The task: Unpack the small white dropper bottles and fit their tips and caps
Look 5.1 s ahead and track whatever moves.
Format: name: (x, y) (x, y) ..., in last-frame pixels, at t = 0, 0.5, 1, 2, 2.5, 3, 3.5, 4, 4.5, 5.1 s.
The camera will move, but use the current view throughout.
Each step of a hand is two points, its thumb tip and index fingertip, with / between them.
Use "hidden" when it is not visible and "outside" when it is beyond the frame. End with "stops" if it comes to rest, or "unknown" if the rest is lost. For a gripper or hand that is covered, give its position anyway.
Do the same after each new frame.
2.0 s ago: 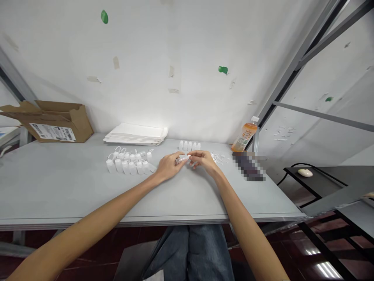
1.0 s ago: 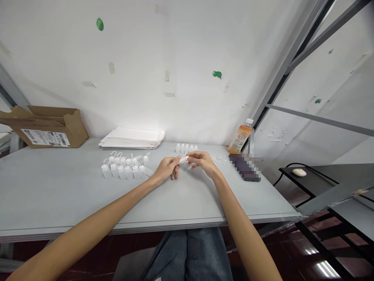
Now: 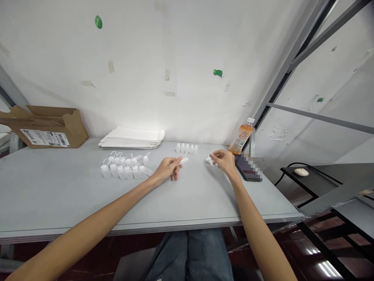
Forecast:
translucent dropper tip: (188, 159) (188, 160) (188, 160) (187, 165) (188, 165) (191, 164) (193, 161) (196, 157) (220, 150) (222, 158)
left hand: (184, 156)/(181, 167) (185, 157)/(182, 168) (185, 158)/(182, 168) (187, 165)/(185, 169) (187, 165)/(185, 169) (188, 164)/(185, 169) (188, 162)/(184, 172) (192, 161)/(188, 170) (186, 157)/(183, 166) (189, 162)/(183, 170)
right hand: (210, 155)/(211, 157) (208, 164)/(204, 161) (212, 162)/(209, 159) (188, 165)/(186, 166) (189, 166)/(186, 168) (193, 163)/(190, 166) (196, 160)/(192, 162) (199, 157)/(196, 159) (221, 150)/(217, 150) (225, 157)/(222, 157)

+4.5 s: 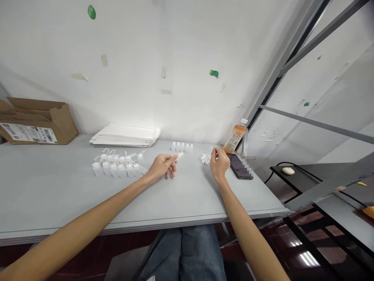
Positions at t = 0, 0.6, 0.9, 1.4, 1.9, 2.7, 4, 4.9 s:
small white dropper bottle: (179, 156) (182, 160) (183, 160) (183, 160) (182, 160) (197, 142) (195, 148) (194, 149)
translucent dropper tip: (214, 149) (216, 157) (213, 159) (213, 158) hidden hidden hidden hidden
left hand: (181, 156)/(178, 165) (184, 161)/(178, 168) (185, 161)/(178, 169) (184, 161)/(178, 169) (182, 160)/(176, 170) (178, 161)/(178, 158) (178, 163)/(179, 164) (133, 124)/(137, 130)
right hand: (215, 150)/(211, 150) (219, 157)/(216, 156) (217, 158)/(215, 157) (218, 157)/(215, 157) (212, 154)/(209, 156) (198, 140)/(199, 141) (196, 153)/(196, 144) (142, 177)/(147, 172)

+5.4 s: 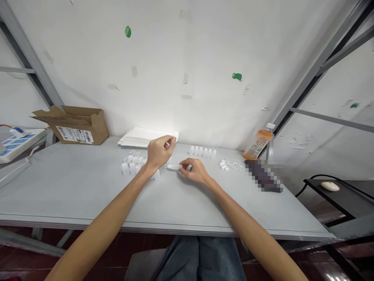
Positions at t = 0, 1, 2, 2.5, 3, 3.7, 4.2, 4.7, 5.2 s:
small white dropper bottle: (175, 167) (193, 163) (194, 166) (194, 165) (195, 165) (196, 163) (195, 161) (194, 164) (195, 165)
small white capped dropper bottle: (175, 137) (171, 159) stops
white bottle cap with tether: (168, 166) (190, 158) (197, 163) (197, 163) (198, 163) (199, 161) (199, 159) (198, 161) (198, 163)
left hand: (174, 138)/(175, 143) (195, 159)/(192, 163) (195, 168)/(193, 168) (196, 168)/(194, 169) (197, 165)/(196, 169) (196, 165)/(196, 166) (195, 165)/(196, 158) (195, 166)/(197, 160) (196, 167)/(197, 162)
right hand: (181, 170)/(178, 167) (193, 169)/(193, 166) (199, 161)/(196, 161) (201, 162)/(196, 161) (201, 161)/(198, 162) (208, 159)/(205, 161) (204, 161)/(202, 157) (199, 158)/(201, 167) (197, 160)/(201, 166)

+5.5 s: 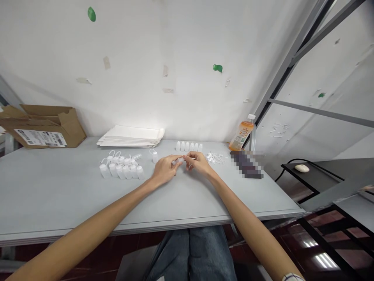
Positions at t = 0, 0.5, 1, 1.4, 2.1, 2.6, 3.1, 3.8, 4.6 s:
white bottle cap with tether: (184, 158) (184, 159) (184, 160) (184, 161) (185, 159) (185, 159) (186, 157) (188, 156) (215, 152)
left hand: (181, 161)/(183, 158) (182, 162)/(183, 159) (182, 163)/(183, 159) (182, 162)/(184, 161) (184, 159)/(180, 168) (179, 157)/(182, 159) (184, 159)/(183, 162) (185, 157)/(182, 156) (183, 154)/(179, 164)
right hand: (182, 155)/(186, 161) (181, 157)/(186, 162) (181, 157)/(186, 162) (180, 159)/(184, 162) (183, 159)/(184, 162) (184, 158)/(184, 160) (185, 155)/(190, 162) (187, 153)/(188, 158) (214, 151)/(215, 151)

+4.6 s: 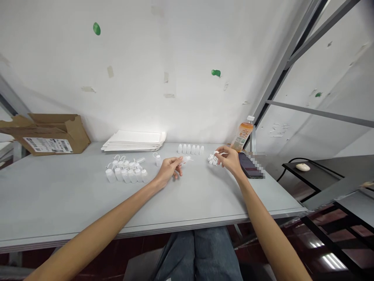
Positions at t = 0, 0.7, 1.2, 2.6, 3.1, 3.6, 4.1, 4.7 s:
white bottle cap with tether: (216, 154) (211, 161) (211, 160) hidden hidden hidden hidden hidden
left hand: (185, 157)/(181, 167) (188, 159)/(181, 169) (188, 161)/(185, 167) (190, 164)/(189, 166) stops
right hand: (215, 153)/(216, 153) (214, 165)/(212, 164) (213, 159)/(213, 159) (192, 163)/(190, 168) stops

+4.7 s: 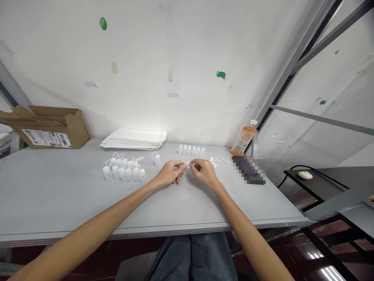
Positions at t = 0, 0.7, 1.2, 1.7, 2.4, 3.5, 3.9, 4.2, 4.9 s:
small white dropper bottle: (187, 164) (186, 164) (187, 164) (189, 164) (187, 165) (188, 167) (186, 162) (184, 162) (193, 159)
translucent dropper tip: (191, 163) (190, 163) (191, 163) (194, 161) (209, 152) (223, 159) hidden hidden hidden
left hand: (190, 166)/(188, 168) (190, 166)/(188, 170) (191, 165)/(186, 172) (192, 163)/(187, 172) (191, 166)/(188, 172) (191, 169)/(190, 171) (188, 167)/(188, 163) stops
right hand: (192, 164)/(189, 168) (192, 164)/(189, 167) (194, 164)/(192, 170) (197, 162)/(196, 170) (212, 154)/(208, 159) (225, 159)/(223, 159) (200, 153)/(197, 156) (186, 160)/(185, 162) (193, 157)/(193, 157)

